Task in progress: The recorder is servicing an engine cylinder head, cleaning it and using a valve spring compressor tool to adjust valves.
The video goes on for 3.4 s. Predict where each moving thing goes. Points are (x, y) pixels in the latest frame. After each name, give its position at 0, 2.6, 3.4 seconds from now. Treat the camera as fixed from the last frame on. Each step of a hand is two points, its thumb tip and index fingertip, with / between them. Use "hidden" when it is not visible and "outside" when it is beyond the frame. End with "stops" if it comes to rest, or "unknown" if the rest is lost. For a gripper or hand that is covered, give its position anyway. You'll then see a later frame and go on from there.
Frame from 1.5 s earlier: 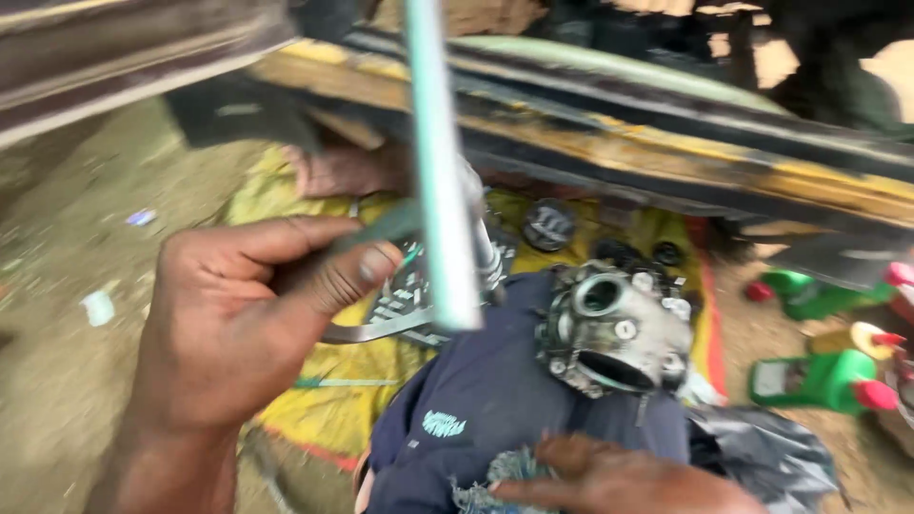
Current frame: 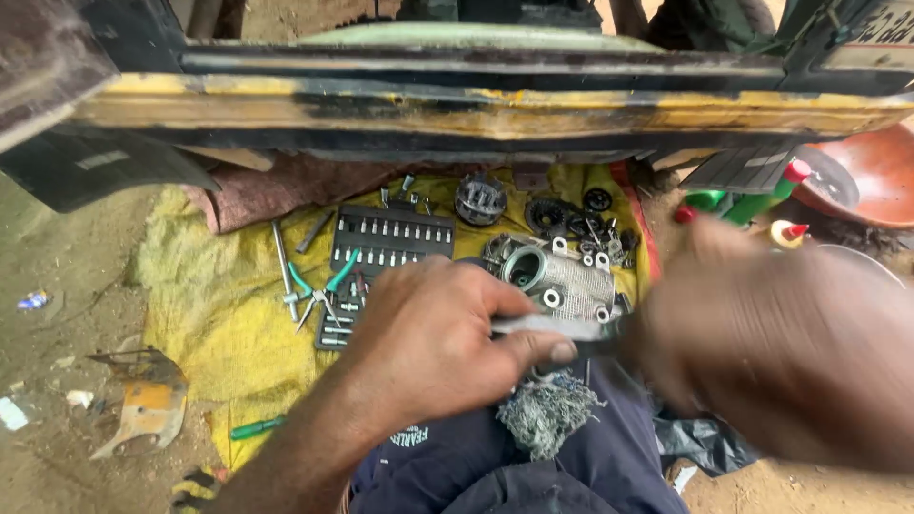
C-shaped valve spring compressor with T-handle: (593, 331) (601, 315) (615, 322)
left hand: (566, 355)/(535, 334) (563, 336)/(519, 320) (559, 338)/(521, 322)
right hand: (706, 321)/(676, 321) (729, 251)/(742, 258) (672, 176)/(649, 213)

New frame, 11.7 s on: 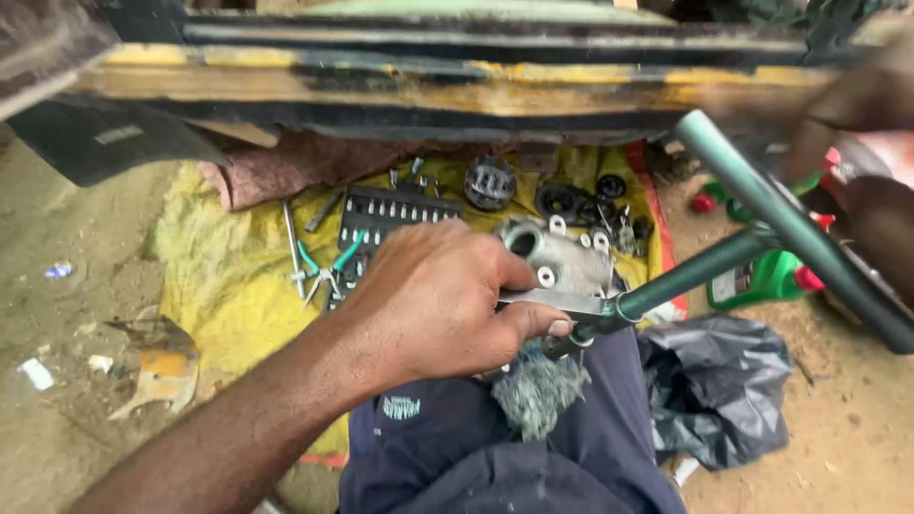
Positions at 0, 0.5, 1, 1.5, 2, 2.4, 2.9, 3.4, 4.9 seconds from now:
C-shaped valve spring compressor with T-handle: (617, 308) (670, 233) (792, 327) (842, 365) (824, 397) (858, 370) (828, 222) (745, 150) (411, 189)
metal engine cylinder head: (560, 268) (560, 268) (560, 268) (560, 268) (614, 284) (607, 296) (544, 220) (529, 217) (366, 331)
left hand: (563, 332)/(525, 312) (587, 272)/(626, 179) outside (704, 357)/(788, 291) (587, 337)/(616, 293) (575, 288)/(606, 262) (503, 203)/(553, 167) (490, 202)/(536, 161) (337, 311)/(344, 268)

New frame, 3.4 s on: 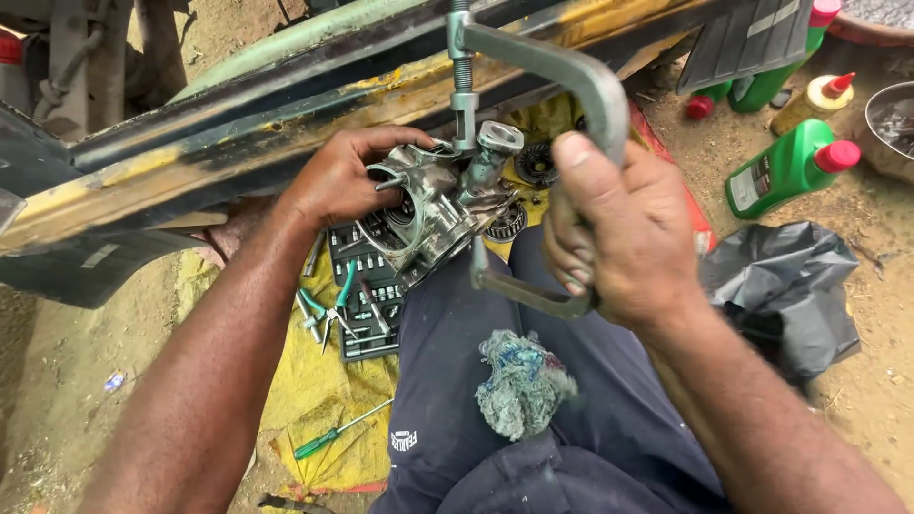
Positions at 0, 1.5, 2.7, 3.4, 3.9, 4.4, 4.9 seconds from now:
C-shaped valve spring compressor with T-handle: (557, 69) (242, 249) (630, 203) (593, 213) (582, 198) (577, 217) (582, 225)
metal engine cylinder head: (436, 207) (327, 372) (506, 288) (493, 278) (485, 274) stops
left hand: (408, 202)/(433, 144) (305, 359)/(295, 317) (462, 276)/(509, 218) (477, 294)/(517, 240) (480, 303)/(515, 245) (493, 294)/(510, 232) (487, 299)/(509, 229)
right hand: (586, 143)/(589, 204) (269, 279)/(332, 314) (682, 278)/(679, 297) (566, 165)/(582, 144) (560, 149)/(594, 92) (556, 176)/(575, 103) (572, 186)/(596, 121)

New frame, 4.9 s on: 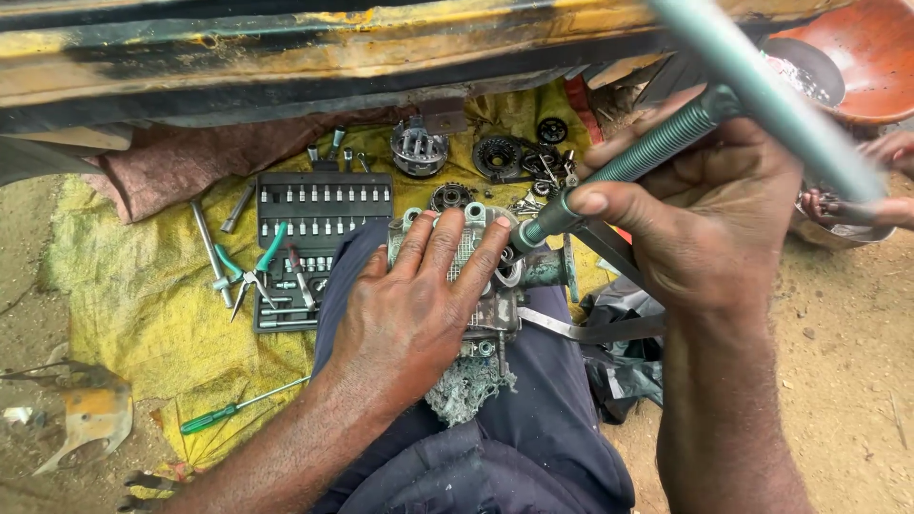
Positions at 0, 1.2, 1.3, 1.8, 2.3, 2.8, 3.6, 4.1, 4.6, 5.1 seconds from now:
C-shaped valve spring compressor with T-handle: (593, 231) (616, 269) (611, 271) (609, 265) (603, 260) (627, 286) (678, 299) (664, 285) (667, 282) (617, 274)
metal engine cylinder head: (464, 268) (468, 280) (468, 277) (466, 280) (466, 280) (473, 282) (493, 289) (494, 284) stops
left hand: (458, 290)/(499, 219) (461, 315)/(518, 247) (461, 314)/(514, 248) (467, 309)/(509, 244) (459, 313)/(497, 242) (549, 361)/(560, 216) (541, 325)/(560, 254) (543, 324)/(565, 245) (544, 326)/(564, 235) (543, 325)/(567, 234)
right hand: (592, 187)/(633, 122) (641, 262)/(660, 194) (669, 278)/(676, 217) (640, 260)/(646, 194) (613, 233)/(711, 145) (761, 238)/(733, 177) (749, 256)/(701, 185) (762, 247)/(720, 164) (752, 208)/(721, 137) (769, 232)/(754, 204)

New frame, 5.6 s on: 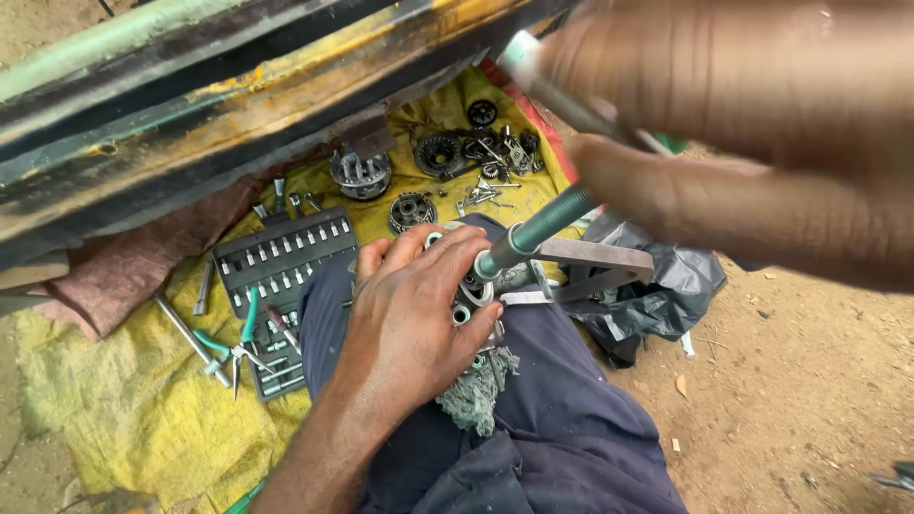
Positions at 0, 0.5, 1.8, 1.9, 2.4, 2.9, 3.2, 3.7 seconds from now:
right hand: (661, 217)/(598, 139) (628, 186)/(572, 102) (608, 148)/(574, 81) (614, 140)/(578, 77) (626, 184)/(576, 122) (597, 137)/(577, 112) (577, 153)/(561, 113) (619, 212)/(612, 121)

